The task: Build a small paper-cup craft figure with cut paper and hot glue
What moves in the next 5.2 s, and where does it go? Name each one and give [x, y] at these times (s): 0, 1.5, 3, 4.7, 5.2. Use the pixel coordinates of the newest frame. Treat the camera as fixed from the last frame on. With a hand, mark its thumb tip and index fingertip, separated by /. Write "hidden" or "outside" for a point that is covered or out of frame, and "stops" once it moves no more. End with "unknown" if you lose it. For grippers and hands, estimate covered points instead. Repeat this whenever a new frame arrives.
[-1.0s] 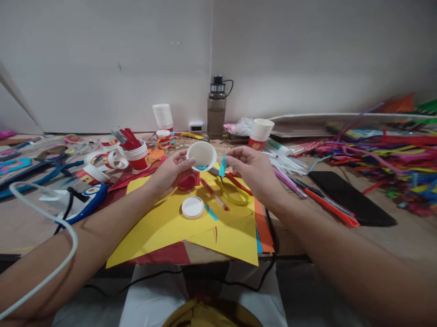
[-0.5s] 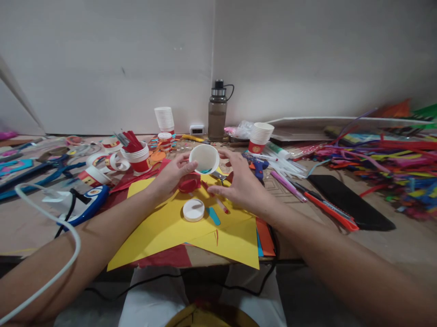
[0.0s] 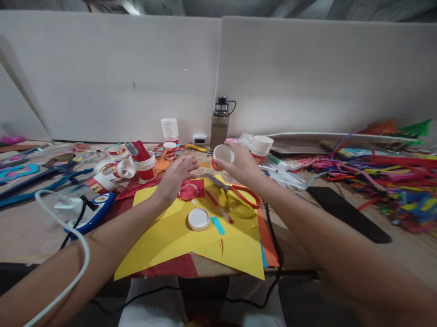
left hand: [191, 158]/[196, 159] [155, 138]/[158, 143] [214, 209]/[208, 213] [217, 215]/[217, 215] [220, 219]/[213, 218]
right hand: [215, 160]/[222, 143] [216, 150]/[229, 143] [160, 170]/[160, 164] [148, 164]/[150, 159] unknown

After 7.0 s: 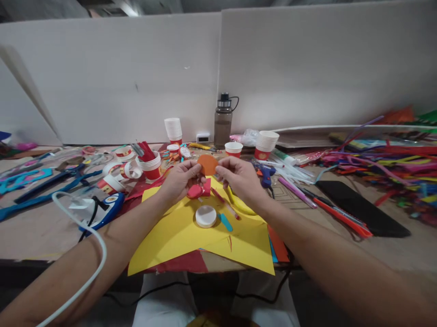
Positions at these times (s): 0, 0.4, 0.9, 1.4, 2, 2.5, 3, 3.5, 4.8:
orange paper circle: [208, 164] [227, 156] [222, 162] [220, 161] [217, 164] [214, 168] [214, 166] [213, 166] [217, 162]
orange paper circle: [186, 175] [186, 175] [185, 175] [181, 169] [184, 170] [182, 178] hidden hidden [188, 161]
orange paper circle: hidden hidden hidden [175, 157] [179, 157] [181, 159] [209, 167] [210, 166] [215, 162]
left hand: [203, 165]/[202, 169] [189, 163]/[186, 162] [188, 180]/[185, 168] [182, 160]/[179, 155] [184, 157]/[183, 154] [182, 159]/[183, 160] [209, 164]/[215, 167] [209, 168]/[207, 170] [185, 156]/[187, 155]
right hand: [215, 167]/[217, 169] [233, 153]/[236, 154] [228, 158]/[229, 158] [224, 164]/[225, 158] [221, 164]/[226, 165] [217, 168]/[223, 169] [218, 165]/[222, 167] [217, 165]/[222, 169] [222, 163]/[225, 166]

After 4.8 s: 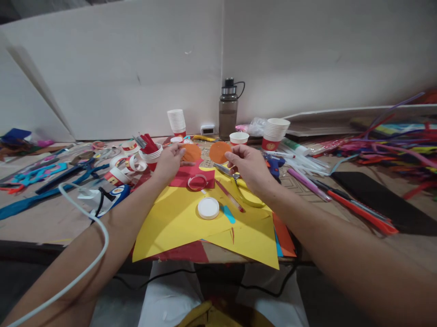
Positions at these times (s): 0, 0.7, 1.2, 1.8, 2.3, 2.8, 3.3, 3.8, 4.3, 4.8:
orange paper circle: [220, 153] [210, 160] [214, 154] [214, 157] [225, 149] [215, 159] [221, 153] [217, 157] [224, 152] [225, 155]
orange paper circle: [190, 153] [200, 156] [197, 152] [198, 156] [198, 155] [194, 154] [201, 155] stops
orange paper circle: [218, 153] [208, 161] [213, 155] [210, 163] [209, 162] [205, 156] [212, 155] [210, 159] [220, 153] hidden
left hand: [188, 148]/[189, 147] [200, 151]/[199, 152] [199, 149]/[197, 149] [207, 162]/[204, 154] [207, 161]/[204, 153] [205, 157]/[201, 150] [202, 151]/[202, 154] [209, 161]/[208, 157] [203, 158]/[204, 152] [202, 156]/[200, 152]
right hand: [225, 154]/[228, 157] [215, 163]/[219, 166] [220, 158]/[223, 160] [221, 152]/[222, 156] [231, 145]/[235, 150] [215, 165]/[213, 161] [222, 158]/[224, 159] [217, 162]/[217, 161] [224, 154]/[228, 155] [224, 157]/[228, 159]

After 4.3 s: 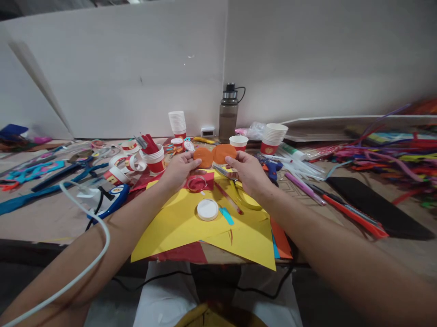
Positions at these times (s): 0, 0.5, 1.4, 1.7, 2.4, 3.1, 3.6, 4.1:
orange paper circle: [225, 154] [225, 157] [223, 176] stops
orange paper circle: [203, 158] [201, 157] [209, 162] [215, 164] [214, 159] [197, 151] [186, 147] [192, 150]
blue hot glue gun: [271, 167] [271, 167] [271, 167] [271, 167] [271, 167] hidden hidden [274, 158]
left hand: [203, 160]/[205, 154] [202, 157]/[201, 154] [211, 162]/[209, 158] [215, 160]/[215, 162] [209, 155]/[212, 156] [191, 143]/[200, 148] [179, 138]/[186, 143] [190, 147]/[191, 145]
right hand: [224, 157]/[228, 158] [224, 160]/[227, 161] [214, 174]/[208, 145] [214, 174]/[208, 152] [210, 171]/[211, 146] [234, 161]/[238, 153] unknown

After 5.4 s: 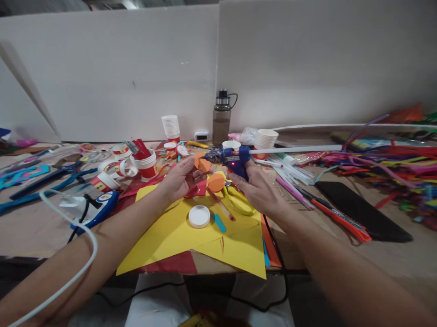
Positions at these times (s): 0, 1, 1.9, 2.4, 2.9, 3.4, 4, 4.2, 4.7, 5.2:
orange paper circle: [201, 162] [198, 161] [196, 159] [196, 159] [202, 167] [198, 162] [193, 157] [194, 159] [196, 162] [194, 159]
left hand: [195, 156]/[202, 158] [194, 156]/[199, 157] [190, 155]/[198, 154] [188, 154]/[194, 154] [197, 161]/[201, 161] [190, 157]/[199, 157] [185, 150]/[192, 152] [186, 151]/[195, 154] [189, 153]/[198, 157] [186, 151]/[193, 153]
right hand: [227, 172]/[225, 163] [228, 173]/[225, 159] [230, 173]/[229, 166] [227, 178]/[225, 174] [229, 173]/[224, 162] [232, 173]/[228, 164] [228, 176]/[224, 167] [229, 174]/[226, 163] [231, 173]/[228, 162] [226, 179]/[223, 173]

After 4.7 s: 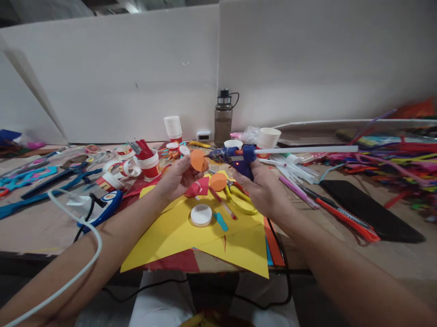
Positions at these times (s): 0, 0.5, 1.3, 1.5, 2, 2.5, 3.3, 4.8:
orange paper circle: [198, 161] [196, 158] [191, 153] [194, 156] [194, 157] [193, 155] [196, 158] [197, 160]
blue hot glue gun: [240, 157] [234, 162] [235, 162] [235, 162] [236, 160] [232, 164] [238, 160] [267, 165]
left hand: [190, 153]/[200, 156] [188, 150]/[194, 152] [183, 145]/[192, 151] [187, 148]/[197, 153] [186, 148]/[197, 154] [184, 146]/[196, 154] [187, 150]/[197, 154] [188, 150]/[199, 155]
right hand: [233, 172]/[230, 161] [228, 178]/[224, 172] [228, 178]/[223, 167] [227, 177]/[223, 169] [227, 174]/[228, 179] [223, 176]/[215, 168] [229, 174]/[222, 162] [264, 165]/[267, 172]

